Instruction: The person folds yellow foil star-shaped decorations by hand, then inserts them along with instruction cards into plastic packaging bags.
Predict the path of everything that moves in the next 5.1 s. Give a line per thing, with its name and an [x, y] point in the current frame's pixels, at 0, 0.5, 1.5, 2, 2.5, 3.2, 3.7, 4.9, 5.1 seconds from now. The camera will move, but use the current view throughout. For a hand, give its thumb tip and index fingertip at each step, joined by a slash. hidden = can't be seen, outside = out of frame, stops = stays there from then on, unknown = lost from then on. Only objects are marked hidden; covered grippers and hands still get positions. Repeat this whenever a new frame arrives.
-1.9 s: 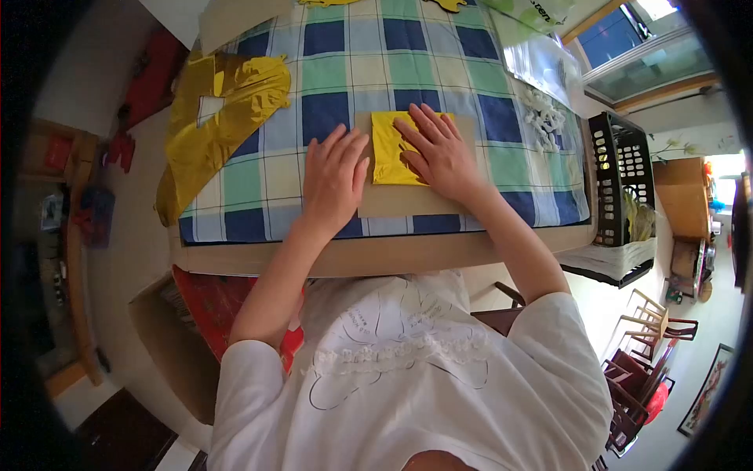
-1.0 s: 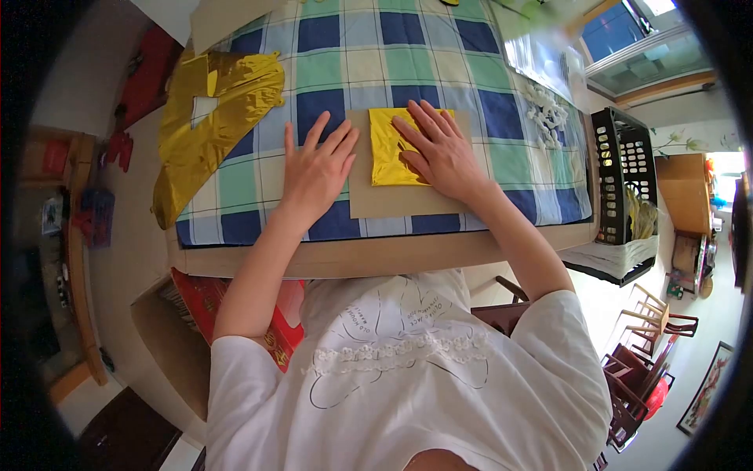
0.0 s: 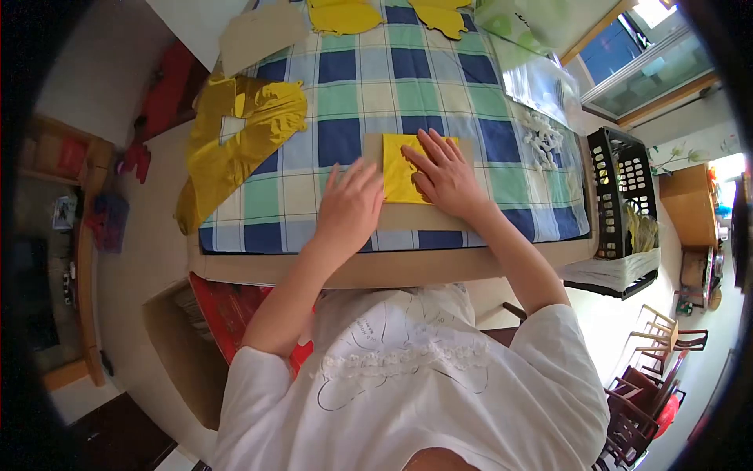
brown cardboard backing card: [419, 181] [419, 181] [419, 181] [419, 181] [419, 181] [419, 181] [419, 181] [433, 147] [417, 160]
left hand: [384, 200]/[380, 166] [418, 170]/[410, 134] [421, 170]/[409, 134] [431, 180]/[425, 144] [433, 183]/[424, 145] [432, 183]/[424, 145] [433, 183]/[423, 144] [430, 182]/[422, 143] [430, 174]/[420, 137]
right hand: [418, 175]/[408, 148] [433, 162]/[433, 135] [478, 230]/[474, 208] [452, 175]/[452, 154] [467, 156]/[458, 136] [486, 169]/[464, 150] [479, 159]/[463, 132] [481, 138]/[485, 135] [467, 153]/[470, 150]

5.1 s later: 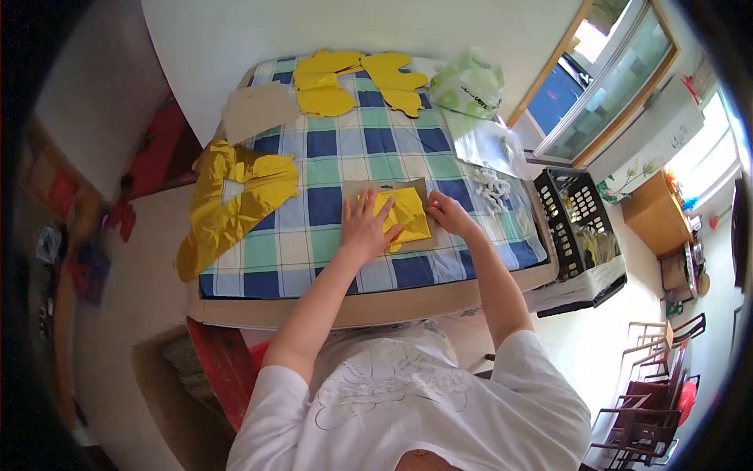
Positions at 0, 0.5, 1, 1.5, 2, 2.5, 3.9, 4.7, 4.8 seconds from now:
left hand: [400, 227]/[390, 199] [398, 226]/[389, 197] [368, 219]/[353, 192] [396, 222]/[391, 193] [380, 245]/[391, 218] [385, 209]/[382, 185] [377, 225]/[386, 212] stops
right hand: [429, 209]/[431, 206] [425, 192]/[427, 177] [402, 209]/[403, 189] [399, 210]/[403, 188] [396, 211]/[403, 188] [395, 212]/[402, 190] [434, 261]/[412, 246] [418, 251]/[395, 233] [417, 250]/[397, 230]

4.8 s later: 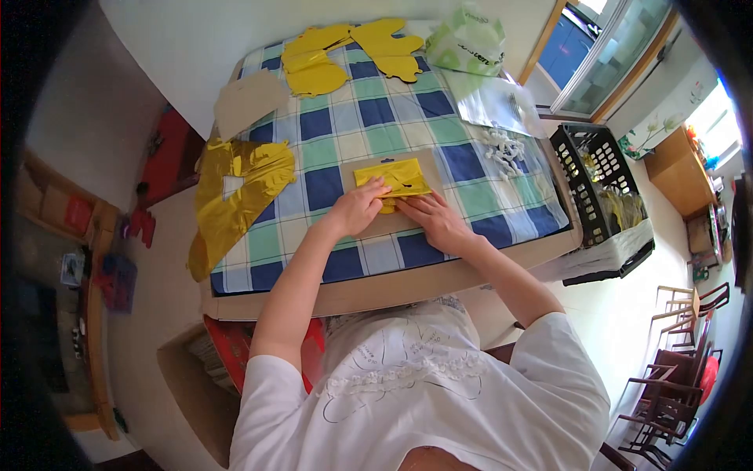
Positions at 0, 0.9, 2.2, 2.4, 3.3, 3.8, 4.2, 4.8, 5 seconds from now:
left hand: [376, 201]/[388, 187] [378, 202]/[388, 183] [372, 205]/[388, 183] [373, 206]/[390, 183] [377, 204]/[389, 185] [375, 204]/[389, 183] [376, 205]/[389, 183] [392, 211]/[392, 188] [390, 212]/[391, 191]
right hand: [424, 225]/[399, 206] [392, 227]/[388, 206] [408, 228]/[414, 205] [457, 211]/[463, 195] [427, 225]/[424, 211] [391, 220]/[391, 198] [396, 224]/[398, 202] [411, 172]/[401, 154] [390, 177]/[384, 158]

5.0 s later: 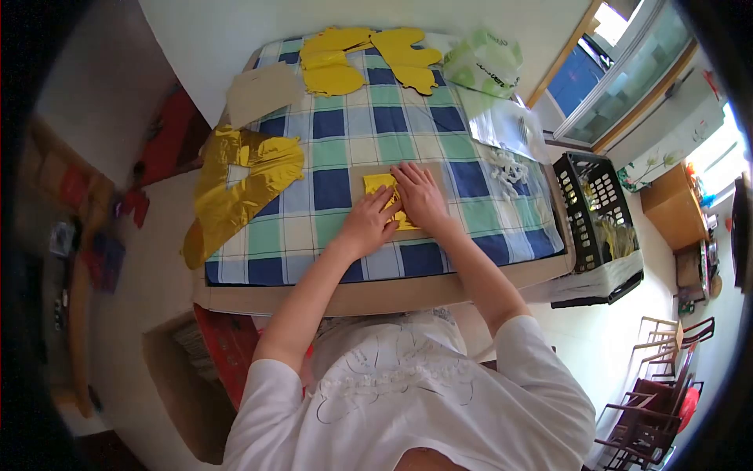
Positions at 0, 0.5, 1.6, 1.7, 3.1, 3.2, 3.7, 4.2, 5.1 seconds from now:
left hand: [395, 221]/[398, 200] [370, 190]/[368, 175] [365, 196]/[345, 166] [383, 192]/[374, 161] [423, 212]/[426, 185] unknown
right hand: [399, 186]/[395, 166] [397, 188]/[396, 167] [403, 198]/[413, 171] [404, 199]/[413, 173] [460, 205]/[435, 192] [463, 205]/[438, 194] [448, 196]/[436, 173] [490, 160]/[486, 153] [506, 137]/[515, 139]

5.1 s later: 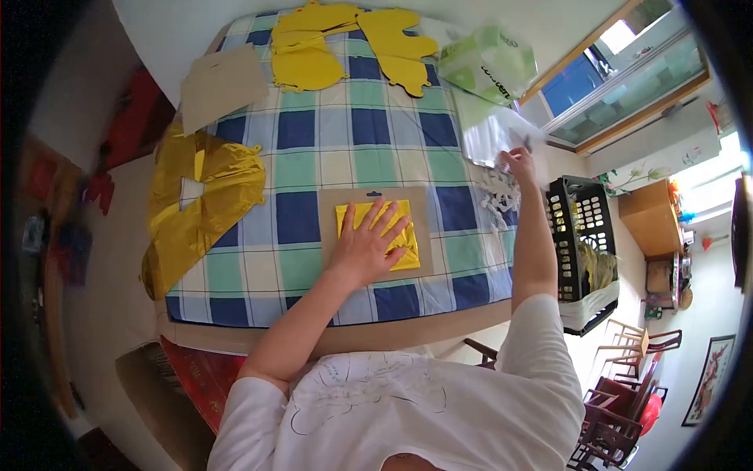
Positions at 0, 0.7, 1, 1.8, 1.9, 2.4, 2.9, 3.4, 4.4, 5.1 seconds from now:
folded yellow foil decoration: [378, 237] [376, 237] [376, 238] [410, 245] [423, 244] [423, 240] [430, 237] [392, 239] [383, 245] [376, 245]
brown cardboard backing card: [375, 234] [375, 234] [375, 234] [408, 246] [421, 244] [422, 241] [428, 238] [391, 239] [380, 246] [375, 245]
clear plastic packaging bag: [506, 135] [377, 143] [351, 135] [351, 135] [351, 135] [350, 149] [348, 150] [362, 161] [370, 166] [360, 172]
left hand: [401, 250]/[405, 217] [401, 250]/[405, 217] [403, 250]/[404, 213] [356, 173]/[362, 153] [337, 166]/[344, 152] [356, 187]/[356, 180] [354, 198]/[357, 186] [372, 194]/[366, 192] [392, 205]/[399, 190] [325, 222]/[330, 202]
right hand: [501, 153]/[509, 155] [385, 169]/[386, 163] [416, 197]/[430, 190] [440, 223]/[440, 217] [456, 226]/[455, 220] [456, 222]/[457, 215] [462, 218]/[464, 213] [420, 211]/[424, 204] [429, 221]/[429, 214] [384, 288]/[373, 260]

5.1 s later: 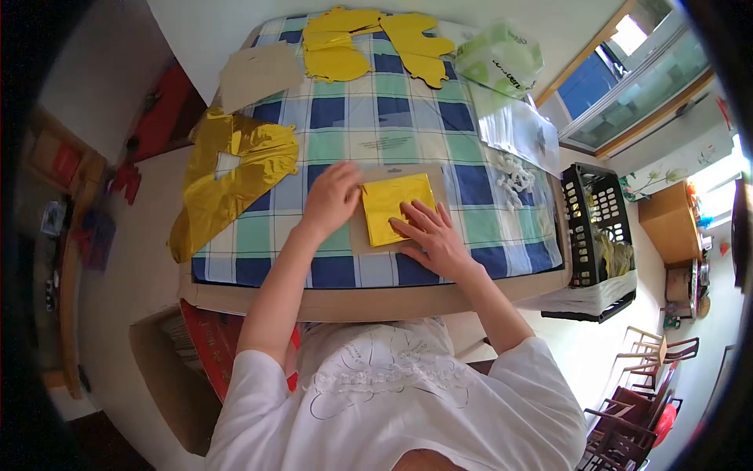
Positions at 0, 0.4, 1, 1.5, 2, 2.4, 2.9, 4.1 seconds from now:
folded yellow foil decoration: [399, 208] [398, 207] [398, 195] [400, 192] [393, 163] [393, 149] stops
brown cardboard backing card: [398, 208] [398, 207] [396, 206] [396, 204] [386, 170] [385, 154] [386, 157] [388, 149]
clear plastic packaging bag: [385, 145] [385, 144] [391, 140] [392, 138] [383, 134] stops
left hand: [353, 189]/[358, 171] [357, 187]/[357, 180] [342, 183]/[335, 178] [348, 184]/[347, 193] [375, 169]/[374, 159] [365, 154]/[369, 149] [337, 148]/[347, 143] [358, 155]/[347, 142]
right hand: [406, 250]/[395, 222] [404, 245]/[395, 218] [413, 252]/[410, 242] [417, 250]/[413, 240] [415, 201]/[410, 196] [410, 192]/[407, 189] [410, 189]/[408, 185] [421, 169]/[420, 164]

